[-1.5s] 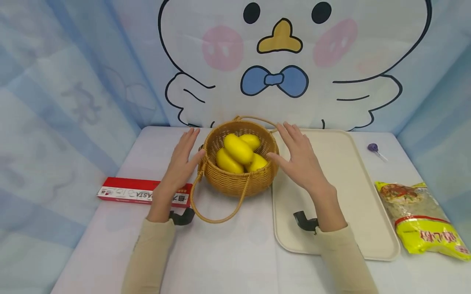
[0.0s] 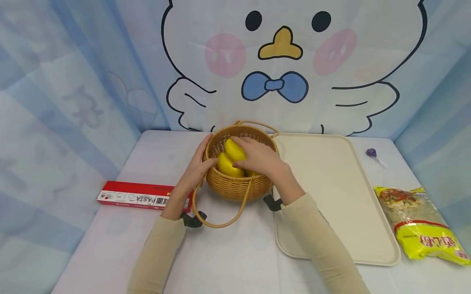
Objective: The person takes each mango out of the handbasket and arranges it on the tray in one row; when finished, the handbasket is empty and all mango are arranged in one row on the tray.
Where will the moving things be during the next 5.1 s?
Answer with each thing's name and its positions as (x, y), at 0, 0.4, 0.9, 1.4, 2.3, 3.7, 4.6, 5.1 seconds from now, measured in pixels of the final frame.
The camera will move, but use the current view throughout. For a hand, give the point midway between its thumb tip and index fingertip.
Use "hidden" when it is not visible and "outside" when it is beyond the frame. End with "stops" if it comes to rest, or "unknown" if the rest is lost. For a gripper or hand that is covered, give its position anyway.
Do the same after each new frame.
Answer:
yellow mango: (236, 152) (235, 152) (234, 150) (234, 143) (275, 128) (288, 150) (283, 145) (282, 144)
right hand: (234, 150) (234, 152) (234, 150) (235, 143) (275, 128) (286, 148) (283, 145) (282, 143)

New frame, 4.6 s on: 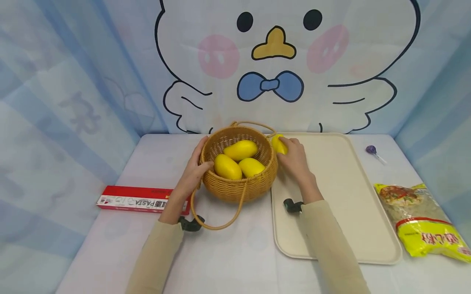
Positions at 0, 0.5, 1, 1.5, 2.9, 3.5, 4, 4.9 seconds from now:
yellow mango: (252, 167) (252, 167) (252, 167) (252, 167) (252, 167) (245, 168) (244, 169) (241, 170)
right hand: (280, 145) (279, 143) (283, 140) (281, 130) (241, 161) (246, 169) (246, 170) (242, 168)

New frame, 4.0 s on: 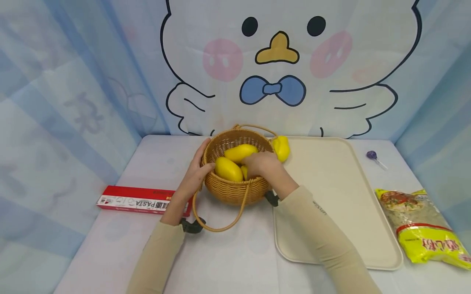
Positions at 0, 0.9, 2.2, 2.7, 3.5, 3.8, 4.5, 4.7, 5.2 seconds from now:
yellow mango: (246, 171) (243, 172) (235, 148) (244, 137) (273, 131) (283, 132) (298, 138) (300, 141) (300, 149)
right hand: (247, 172) (244, 170) (235, 145) (244, 135) (272, 127) (282, 127) (299, 132) (302, 137) (304, 144)

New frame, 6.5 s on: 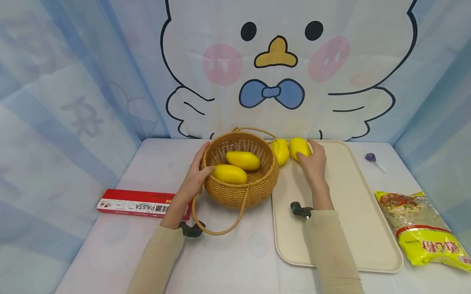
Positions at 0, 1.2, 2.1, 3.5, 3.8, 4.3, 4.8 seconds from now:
right hand: (304, 145) (282, 138) (245, 149) (239, 155) (240, 156) (239, 162) (240, 163)

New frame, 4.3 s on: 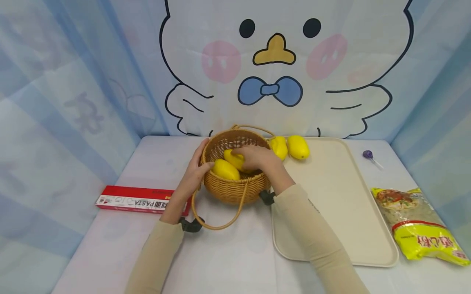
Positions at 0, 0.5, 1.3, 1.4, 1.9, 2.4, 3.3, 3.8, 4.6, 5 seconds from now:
yellow mango: (235, 159) (236, 161) (240, 163) (240, 164) (234, 158) (231, 149) (239, 131) (250, 125) (281, 128) (290, 131)
right hand: (238, 159) (239, 160) (242, 160) (241, 161) (235, 157) (231, 148) (242, 131) (256, 125) (287, 128) (295, 131)

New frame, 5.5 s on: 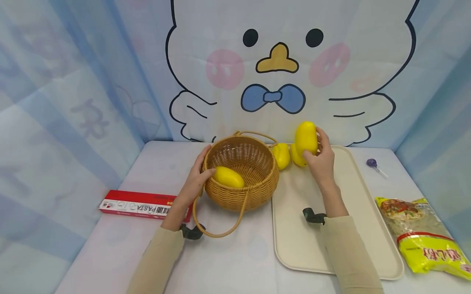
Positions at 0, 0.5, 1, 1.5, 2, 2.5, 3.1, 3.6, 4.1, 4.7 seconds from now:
yellow mango: (306, 140) (322, 144) (320, 152) (317, 154) stops
right hand: (311, 139) (326, 142) (328, 149) (324, 152) (320, 154) (320, 153) (318, 147) (305, 144) (284, 145) (263, 151)

